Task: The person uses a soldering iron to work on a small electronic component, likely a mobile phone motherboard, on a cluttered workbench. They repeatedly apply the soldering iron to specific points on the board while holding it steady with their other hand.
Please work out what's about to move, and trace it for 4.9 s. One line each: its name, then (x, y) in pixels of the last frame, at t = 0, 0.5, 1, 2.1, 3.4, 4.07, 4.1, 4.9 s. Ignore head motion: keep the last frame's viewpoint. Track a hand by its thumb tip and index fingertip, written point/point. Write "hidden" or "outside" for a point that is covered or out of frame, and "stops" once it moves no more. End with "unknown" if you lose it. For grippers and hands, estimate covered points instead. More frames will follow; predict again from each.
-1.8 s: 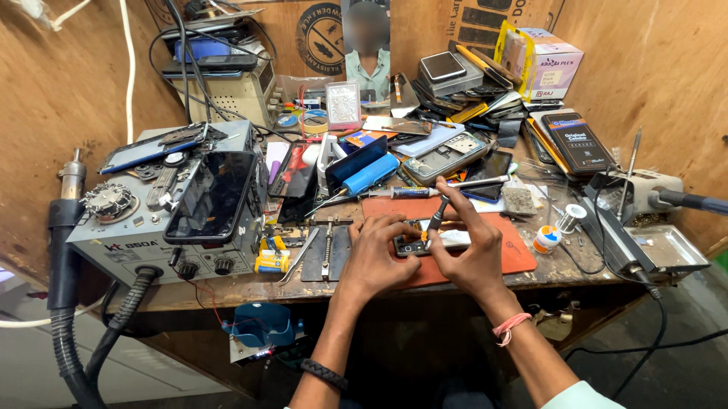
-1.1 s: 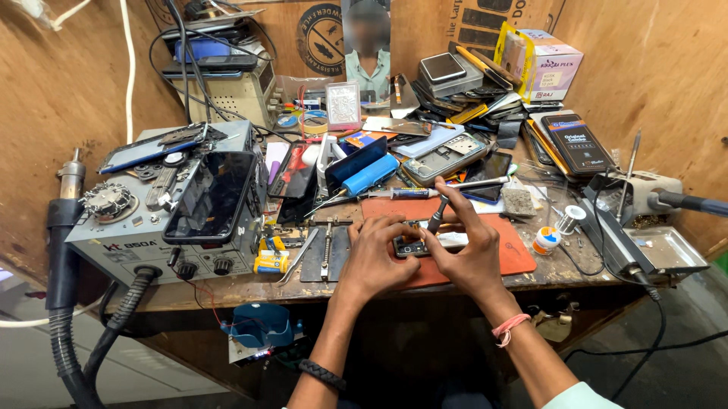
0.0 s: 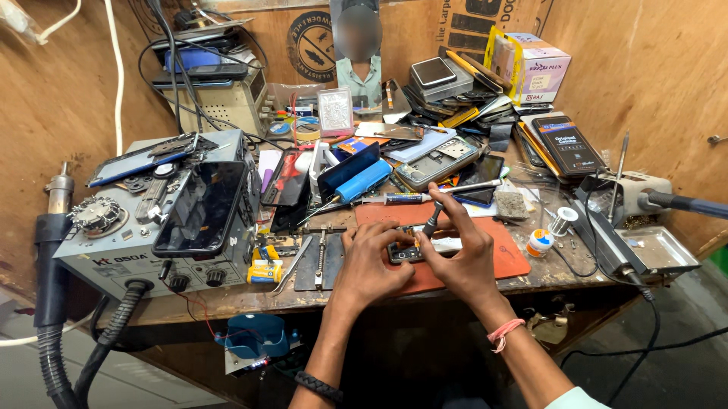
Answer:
small grey precision screwdriver: (431, 224) (430, 225) (431, 223) (431, 224) (446, 214) (446, 215) (446, 215) (430, 222)
left hand: (407, 268)/(407, 244) (406, 267)/(408, 244) (406, 268)/(407, 244) (405, 267)/(406, 244) (398, 241)/(391, 238) (362, 235)/(365, 222) (364, 235)/(367, 223) (398, 241)/(397, 236)
right hand: (421, 239)/(434, 189) (431, 239)/(435, 188) (425, 238)/(435, 190) (420, 237)/(432, 192) (435, 219)/(459, 182) (434, 219)/(456, 184) (433, 220)/(455, 185) (432, 220)/(441, 189)

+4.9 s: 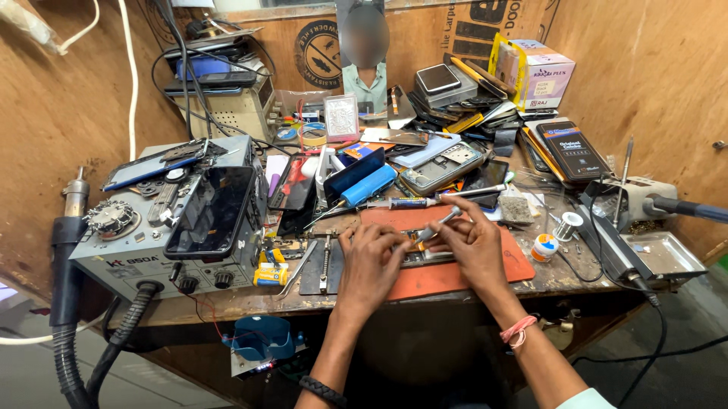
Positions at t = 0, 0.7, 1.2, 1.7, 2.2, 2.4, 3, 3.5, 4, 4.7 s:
left hand: (404, 245)/(403, 240) (385, 251)/(401, 239) stops
right hand: (438, 225)/(446, 194) (434, 227)/(457, 179) (424, 231)/(435, 188) (414, 223)/(417, 181) (415, 220)/(423, 180) (423, 221)/(428, 182) (426, 225)/(425, 179) (421, 229)/(427, 180) (414, 231)/(431, 180) (427, 228)/(434, 178)

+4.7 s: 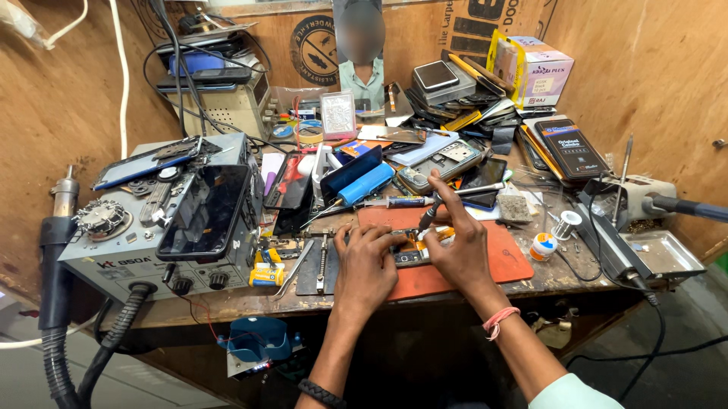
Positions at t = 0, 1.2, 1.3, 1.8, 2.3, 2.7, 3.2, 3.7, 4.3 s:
small grey precision screwdriver: (428, 218) (430, 218) (430, 218) (429, 219) (431, 216) (432, 216) (444, 210) stops
right hand: (426, 227)/(433, 176) (431, 226)/(437, 177) (424, 225)/(437, 178) (434, 225)/(437, 174) (426, 224)/(438, 176) (428, 225)/(440, 174) (433, 214)/(455, 175) stops

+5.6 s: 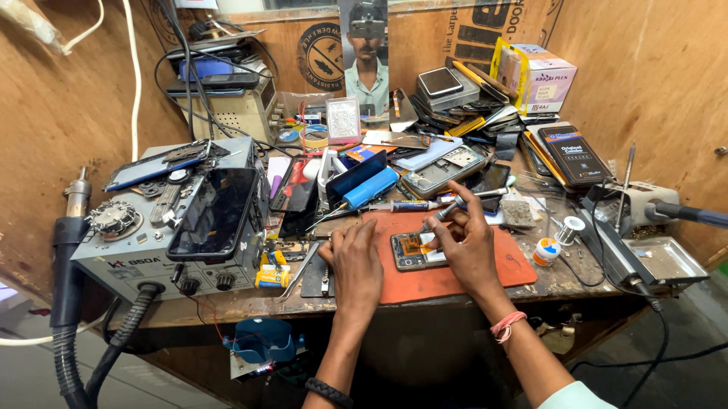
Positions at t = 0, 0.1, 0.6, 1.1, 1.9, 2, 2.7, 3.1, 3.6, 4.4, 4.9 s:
small grey precision screwdriver: (442, 214) (442, 214) (431, 224) (426, 226) (405, 237) (401, 238) (414, 231) stops
left hand: (372, 240)/(374, 220) (370, 239)/(375, 223) (387, 251)/(395, 248) (388, 248)/(395, 240) (386, 251)/(393, 245) stops
right hand: (429, 223)/(450, 184) (427, 224)/(447, 185) (415, 236)/(426, 194) (411, 240)/(420, 197) (397, 249)/(393, 211) (396, 249)/(388, 211) (401, 242)/(407, 200) (404, 244)/(410, 199) (411, 244)/(418, 196) (415, 245)/(416, 193) (401, 246)/(413, 196)

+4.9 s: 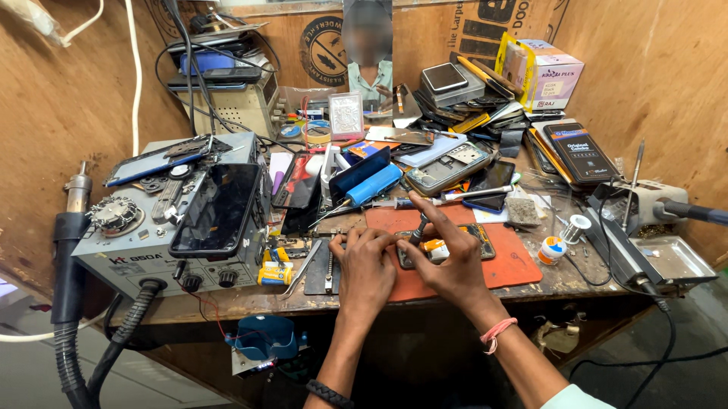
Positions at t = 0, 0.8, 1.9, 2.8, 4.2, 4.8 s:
right hand: (405, 244)/(417, 193) (407, 247)/(407, 198) (416, 247)/(412, 193) (419, 245)/(414, 193) (418, 246)/(417, 192) (420, 231)/(433, 190)

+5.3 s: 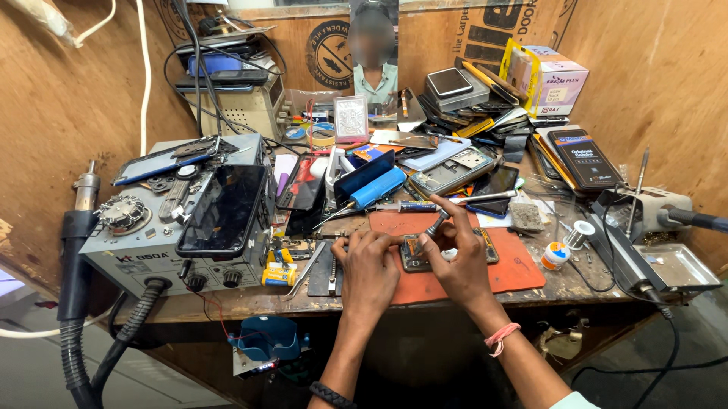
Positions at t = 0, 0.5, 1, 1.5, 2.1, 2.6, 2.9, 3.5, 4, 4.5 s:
small grey precision screwdriver: (432, 228) (434, 229) (439, 223) (444, 221) (448, 219) (440, 216) (454, 220) (434, 226) (426, 229) (415, 234)
left hand: (387, 250)/(399, 244) (388, 250)/(399, 244) (405, 256)/(402, 248) (383, 244)/(383, 235) (378, 253)/(384, 244) (390, 253)/(395, 236) (390, 252)/(396, 243) stops
right hand: (422, 238)/(433, 196) (424, 237)/(435, 196) (431, 228)/(449, 192) (435, 224)/(457, 190) (439, 223)/(462, 190) (431, 222)/(452, 188) (445, 219)/(465, 189) (423, 234)/(436, 194) (415, 237)/(425, 196) (405, 246)/(409, 204)

